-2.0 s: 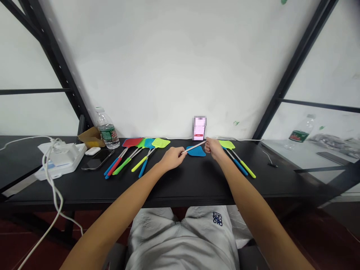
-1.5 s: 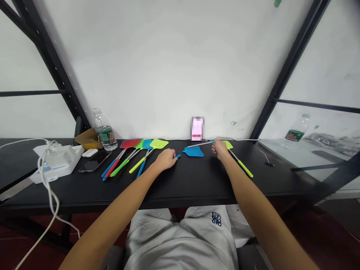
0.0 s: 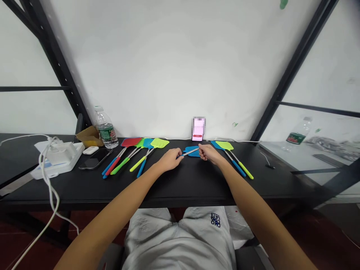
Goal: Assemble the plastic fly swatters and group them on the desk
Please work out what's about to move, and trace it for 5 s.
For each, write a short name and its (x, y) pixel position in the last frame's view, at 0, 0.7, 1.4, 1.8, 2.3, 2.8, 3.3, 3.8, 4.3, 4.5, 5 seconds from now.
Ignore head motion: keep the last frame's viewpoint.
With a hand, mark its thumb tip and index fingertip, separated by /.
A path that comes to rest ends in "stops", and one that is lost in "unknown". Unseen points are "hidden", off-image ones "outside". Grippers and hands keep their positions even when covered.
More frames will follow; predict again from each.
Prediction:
blue fly swatter head: (192, 151) (194, 151) (188, 149) (188, 148) (199, 142) (200, 143) (200, 144) (201, 146) (202, 145) (202, 144) (199, 146)
metal rod of blue swatter: (191, 151) (183, 150) (182, 150) (182, 150) (183, 149) (183, 149) (184, 149) stops
right hand: (197, 143)/(202, 153) (191, 157)/(196, 146) (188, 153)/(192, 151) (194, 152)/(194, 148) (203, 144)/(203, 146) (204, 142)/(202, 145) (203, 142)/(203, 146) (202, 142)/(204, 147) (202, 141)/(203, 144) (203, 141)/(203, 142) (200, 144)/(204, 150)

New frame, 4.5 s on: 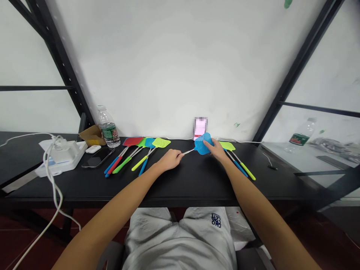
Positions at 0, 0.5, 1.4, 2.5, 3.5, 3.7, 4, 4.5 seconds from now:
blue fly swatter head: (204, 144) (201, 146) (200, 147) (165, 114) (225, 101) (224, 108) (219, 132) (222, 141)
metal rod of blue swatter: (188, 151) (187, 151) (187, 152) (173, 136) (221, 128) (226, 129) (227, 141) (230, 150)
blue swatter handle grip: hidden hidden hidden (180, 156) (216, 154) (229, 158) hidden hidden
left hand: (183, 154)/(180, 162) (183, 154)/(180, 159) (183, 155)/(180, 159) (179, 140)/(179, 143) (187, 154)/(189, 150) (186, 153)/(187, 150) (185, 155)/(186, 153) (179, 154)/(178, 153)
right hand: (204, 141)/(204, 142) (201, 144)/(205, 150) (199, 146)/(201, 147) (177, 160)/(181, 162) (216, 135)/(215, 141) (223, 136)/(223, 144) (227, 148)/(229, 150) (231, 156)/(235, 153)

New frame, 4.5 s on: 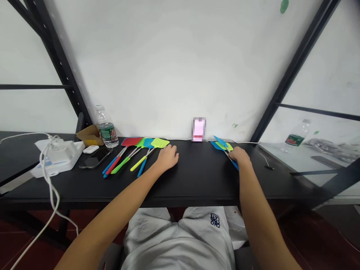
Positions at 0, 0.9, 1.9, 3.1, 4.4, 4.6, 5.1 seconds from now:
metal rod of blue swatter: (228, 150) (231, 151) (233, 156) stops
lime fly swatter head: (160, 143) (161, 142) (165, 141) (195, 151) (196, 154) stops
metal rod of lime swatter: (150, 151) hidden hidden hidden (184, 156) stops
lime swatter handle grip: (138, 164) (137, 165) (139, 169) (186, 158) hidden hidden hidden
left hand: (178, 154)/(177, 153) (157, 151)/(154, 148) (162, 148)/(161, 149) (189, 158)/(182, 165) stops
right hand: (229, 156)/(233, 153) (228, 154)/(234, 153) (207, 148)/(208, 151) (202, 144)/(201, 149) (204, 146)/(205, 149) (192, 148)/(193, 153) (186, 152)/(191, 158)

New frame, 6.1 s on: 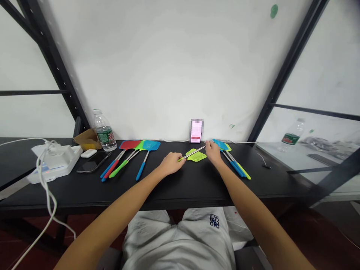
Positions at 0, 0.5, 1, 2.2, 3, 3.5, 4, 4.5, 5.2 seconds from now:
lime fly swatter head: (196, 155) (196, 155) (196, 155) (196, 155) (196, 155) (193, 155) (198, 150) (202, 146) (204, 148)
metal rod of lime swatter: (196, 151) (196, 154) (196, 155) (196, 154) (191, 155) (186, 152) (187, 152) stops
left hand: (185, 159)/(180, 164) (180, 160)/(177, 162) (177, 162)/(175, 162) (182, 161)/(180, 163) (183, 160)/(182, 161) (180, 158)/(179, 160) (180, 158)/(178, 161) stops
right hand: (207, 141)/(207, 149) (210, 141)/(210, 149) (208, 144)/(209, 151) (206, 142)/(207, 150) (197, 146)/(198, 154) (193, 157)/(202, 152) unknown

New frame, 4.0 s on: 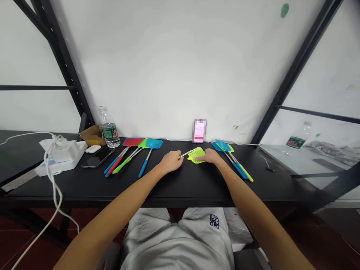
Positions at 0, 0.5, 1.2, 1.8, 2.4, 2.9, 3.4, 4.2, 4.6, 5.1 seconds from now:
lime fly swatter head: (201, 150) (206, 146) (207, 148) (205, 149) (199, 130) (206, 139) (216, 139) (227, 137) (229, 139) (210, 138)
metal rod of lime swatter: (190, 151) (189, 152) (192, 153) (191, 155) (187, 144) (192, 152) (197, 153) (203, 151) (203, 152) (193, 150)
left hand: (183, 157)/(180, 160) (183, 157)/(180, 162) (185, 157)/(182, 163) (184, 159)/(182, 164) (184, 151)/(182, 156) (189, 158)/(186, 163) (192, 159)/(189, 164) (191, 161)/(188, 166) (190, 162)/(188, 167) (190, 156)/(188, 162)

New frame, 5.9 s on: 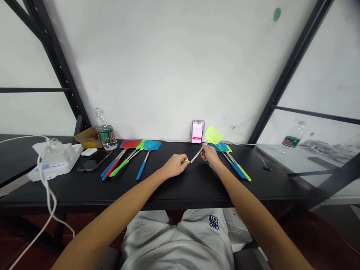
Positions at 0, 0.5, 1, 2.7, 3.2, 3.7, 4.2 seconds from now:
lime fly swatter head: (214, 136) (217, 136) (219, 137) (209, 146) (211, 148) stops
metal rod of lime swatter: (196, 155) (195, 154) (192, 153) (215, 154) (216, 156) hidden hidden
lime swatter handle grip: (186, 160) (185, 160) (182, 158) (226, 171) (227, 171) (229, 171) (231, 172)
left hand: (189, 162)/(188, 164) (189, 162)/(187, 165) (185, 159)/(184, 162) (187, 159)/(185, 162) (187, 160)/(185, 163) (171, 155)/(168, 152) (160, 154)/(155, 151)
right hand: (202, 141)/(204, 149) (202, 142)/(203, 149) (200, 142)/(201, 148) (214, 158)/(217, 159) (217, 157)/(219, 156) unknown

